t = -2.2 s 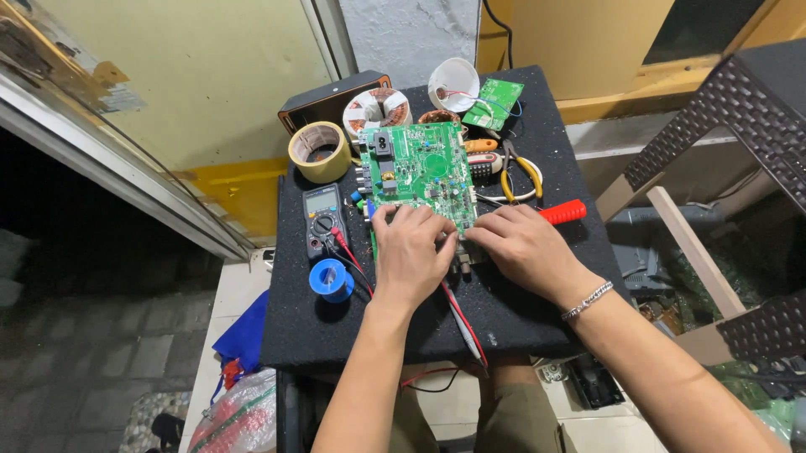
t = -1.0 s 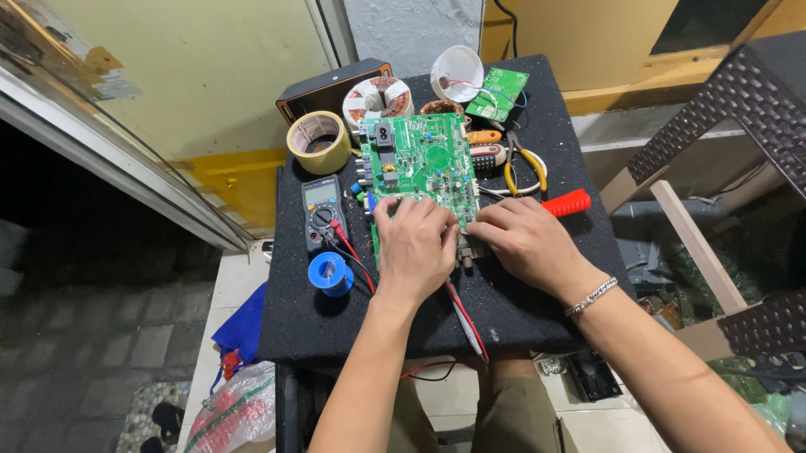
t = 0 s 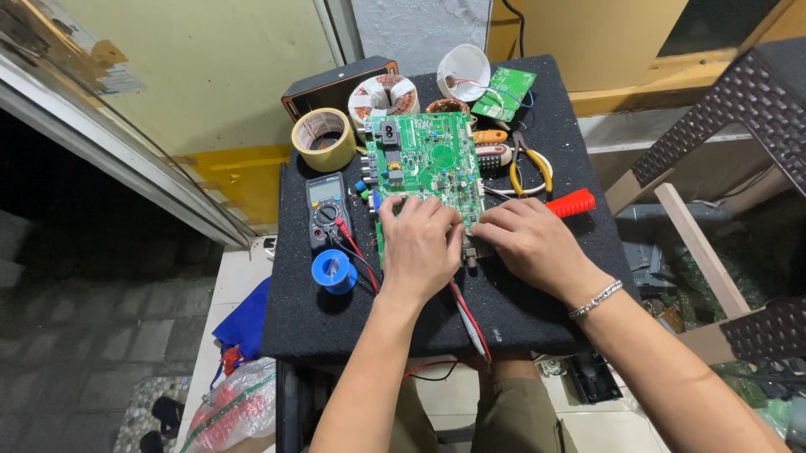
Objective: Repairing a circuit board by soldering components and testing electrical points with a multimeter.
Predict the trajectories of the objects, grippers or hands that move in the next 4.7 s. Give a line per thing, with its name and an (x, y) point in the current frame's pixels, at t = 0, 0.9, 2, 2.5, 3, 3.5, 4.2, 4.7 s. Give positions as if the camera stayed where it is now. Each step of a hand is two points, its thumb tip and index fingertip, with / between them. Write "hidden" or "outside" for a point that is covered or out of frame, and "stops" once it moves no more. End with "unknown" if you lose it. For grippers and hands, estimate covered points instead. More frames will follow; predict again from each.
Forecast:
red utility knife: (554, 208) (555, 209) (560, 209) (582, 219) (576, 215) (555, 202) (555, 202) (544, 204)
right hand: (484, 232)/(484, 236) (487, 230)/(481, 232) (489, 226)/(486, 230) (498, 221)/(492, 227) (493, 223)/(484, 225) (488, 225)/(476, 228) (491, 227)/(478, 229) (533, 139)/(542, 108)

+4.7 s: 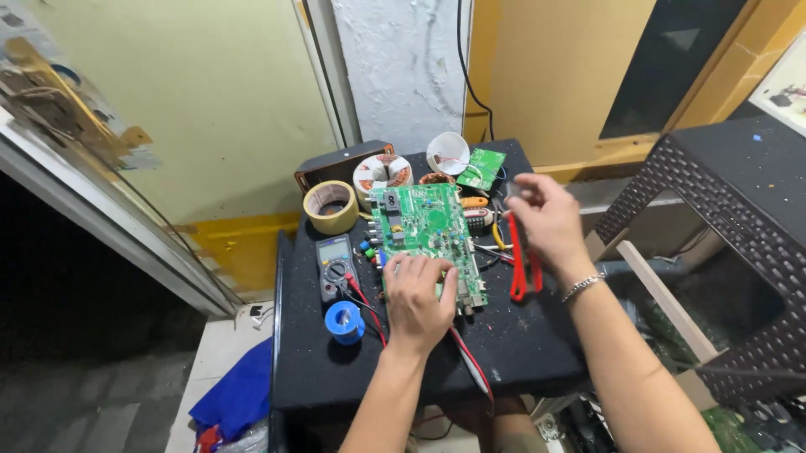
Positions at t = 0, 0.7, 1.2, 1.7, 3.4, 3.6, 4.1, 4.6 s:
red utility knife: (523, 255) (508, 272) stops
orange and black soldering iron: hidden hidden hidden hidden hidden hidden (624, 226) (639, 181)
left hand: (455, 270)/(452, 270) (440, 258)/(437, 258) (444, 257)/(443, 264) (422, 269)/(421, 265) (394, 363)/(394, 365) (391, 361)/(390, 363) (374, 344)/(375, 347) (353, 312)/(351, 316)
right hand: (508, 202)/(513, 179) (451, 255)/(443, 253) (457, 252)/(459, 253) (491, 224)/(486, 223) unknown

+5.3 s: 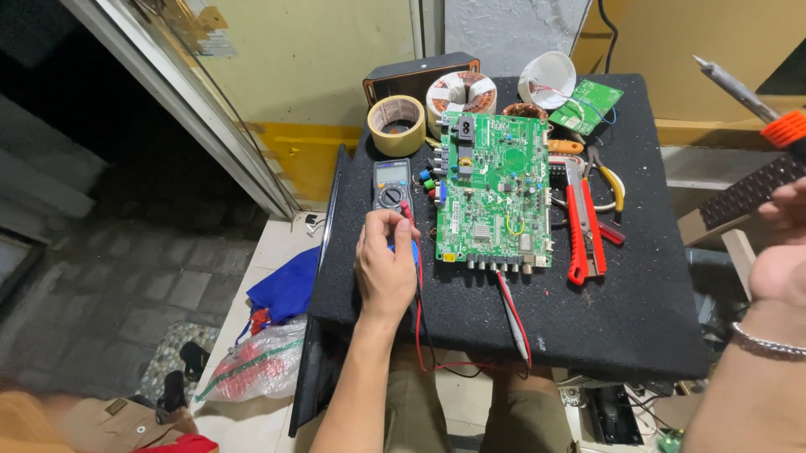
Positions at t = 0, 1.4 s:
orange and black soldering iron: (786, 130) (539, 154)
left hand: (402, 224)/(404, 226) (398, 221)/(398, 210)
right hand: outside/(797, 181) (587, 154)/(580, 151)

